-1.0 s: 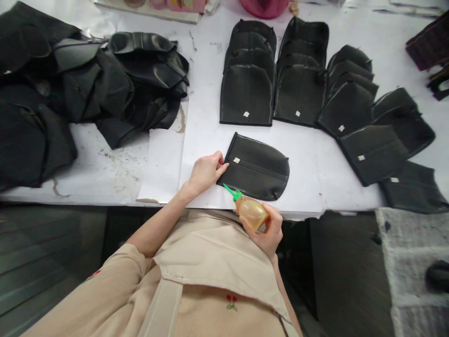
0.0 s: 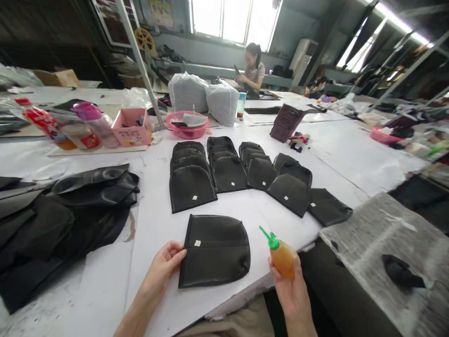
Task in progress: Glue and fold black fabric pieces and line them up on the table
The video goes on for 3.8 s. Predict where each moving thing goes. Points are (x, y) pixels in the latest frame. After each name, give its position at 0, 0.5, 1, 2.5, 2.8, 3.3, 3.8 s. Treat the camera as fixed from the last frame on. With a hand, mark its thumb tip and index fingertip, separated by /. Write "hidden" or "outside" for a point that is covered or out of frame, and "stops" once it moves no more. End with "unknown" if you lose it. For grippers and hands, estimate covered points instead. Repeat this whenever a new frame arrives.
glue bottle with green nozzle: (282, 257) (300, 238) (299, 240) (346, 298) (345, 301) (338, 294) (336, 295)
black fabric piece with sticker: (215, 250) (230, 246) (227, 238) (333, 201) (338, 212) (325, 215) (330, 216)
left hand: (189, 248)/(182, 251) (207, 251)/(211, 238) (219, 249)/(220, 223) (317, 209)/(319, 195) (315, 217)/(313, 209) (305, 228)/(300, 221) (307, 228)/(305, 223)
right hand: (295, 254)/(283, 248) (312, 237)/(300, 231) (311, 239)/(299, 231) (364, 304)/(348, 293) (364, 308)/(346, 296) (354, 300)/(339, 290) (354, 300)/(338, 290)

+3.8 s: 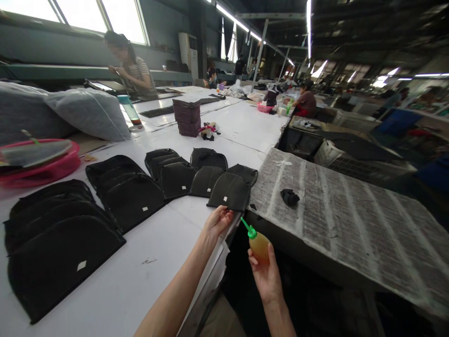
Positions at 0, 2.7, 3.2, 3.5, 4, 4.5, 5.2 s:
glue bottle with green nozzle: (259, 247) hidden hidden hidden (185, 249) stops
left hand: (229, 207)/(225, 205) outside outside unknown

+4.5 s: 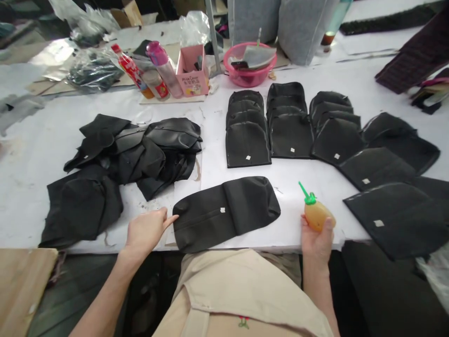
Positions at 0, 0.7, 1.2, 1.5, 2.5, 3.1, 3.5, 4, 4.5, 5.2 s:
glue bottle with green nozzle: (317, 214) (319, 215) (321, 216) (321, 217) (282, 193) (280, 192) (279, 190) (280, 198) (283, 210) (285, 225)
black fabric piece with sticker: (226, 212) (225, 212) (238, 225) (242, 215) (229, 203) stops
left hand: (179, 217)/(169, 224) (232, 203)/(243, 205) (239, 204)/(242, 209) (254, 183)/(245, 190) (256, 226)/(252, 187) (256, 224)/(253, 188) (256, 223)/(251, 191) (255, 224)/(248, 197) stops
right hand: (330, 218)/(323, 212) (333, 218)/(323, 213) (336, 220)/(326, 214) (335, 220)/(325, 214) (276, 196)/(292, 186) (273, 195)/(286, 182) (272, 193)/(284, 181) (273, 202)/(286, 189) (276, 214)/(289, 199) (279, 229)/(292, 213)

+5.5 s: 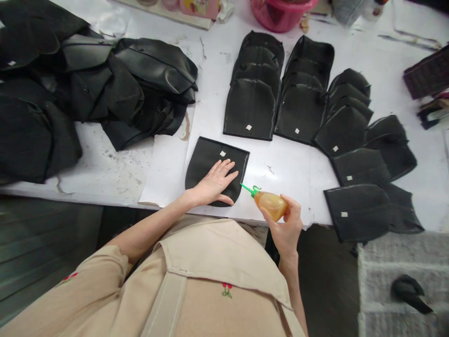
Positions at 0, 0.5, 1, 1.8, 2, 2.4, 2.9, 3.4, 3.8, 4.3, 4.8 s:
glue bottle with green nozzle: (270, 205) (269, 212) (265, 220) (262, 221) (263, 224) (284, 223) (272, 223) (275, 226) (278, 223) (274, 226) (271, 227)
black fabric piece with sticker: (217, 171) (217, 171) (217, 171) (218, 170) (217, 171) (224, 168) (227, 168) (228, 168) stops
left hand: (232, 204)/(238, 174) (231, 203)/(238, 174) (228, 204)/(238, 174) (227, 203)/(238, 174) (227, 203)/(238, 174) (240, 194)/(245, 165) (242, 188)/(247, 166) (245, 188)/(248, 166) (234, 195)/(241, 175) (234, 197)/(239, 174) (227, 201)/(240, 183)
right hand: (263, 209)/(281, 197) (262, 216)/(279, 205) (258, 225)/(275, 211) (257, 226)/(273, 213) (259, 228)/(273, 214) (279, 226)/(296, 219) (264, 227)/(285, 219) (264, 228)/(288, 223) (268, 226)/(290, 222) (263, 229)/(287, 222) (262, 230)/(284, 222)

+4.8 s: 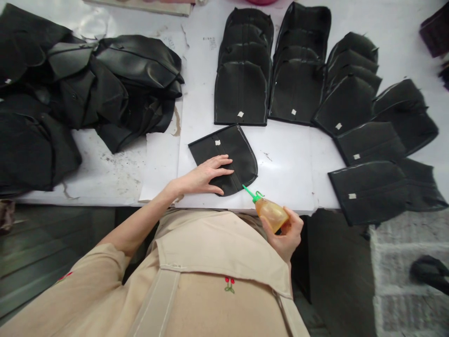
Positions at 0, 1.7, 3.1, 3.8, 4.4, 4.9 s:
glue bottle with green nozzle: (271, 214) (261, 220) (280, 222) (266, 221) (253, 216) (241, 209)
black fabric piece with sticker: (224, 160) (229, 160) (234, 163) stops
left hand: (224, 192)/(236, 173) (230, 188)/(240, 172) (250, 180)/(245, 167) (250, 180)/(245, 166) (229, 164)/(229, 162) (206, 167)/(201, 166)
right hand: (261, 218)/(284, 209) (252, 225)/(273, 213) (266, 225)/(293, 221) (255, 223)/(280, 216) (242, 220)/(264, 209) (232, 218)/(251, 202)

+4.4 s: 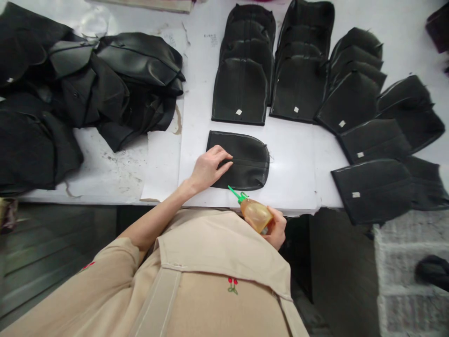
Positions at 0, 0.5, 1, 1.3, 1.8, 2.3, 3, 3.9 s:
glue bottle with green nozzle: (255, 214) (243, 208) (231, 201) (238, 199) (314, 209) (326, 216) stops
black fabric piece with sticker: (237, 161) (236, 160) (235, 160) (235, 162) (236, 168) (286, 151) (400, 117) (360, 140)
left hand: (230, 162)/(231, 160) (207, 165)/(202, 164) (206, 164)/(203, 166) (205, 164)/(202, 168) (216, 162)/(216, 155) (275, 152)/(279, 133) (375, 131)/(389, 109) (332, 153)/(337, 143)
right hand: (244, 218)/(267, 208) (234, 217)/(253, 200) (224, 209)/(239, 191) (236, 204)/(247, 189) (330, 214)/(316, 202) (343, 223)/(330, 211) (336, 221)/(328, 212) (338, 221)/(325, 209)

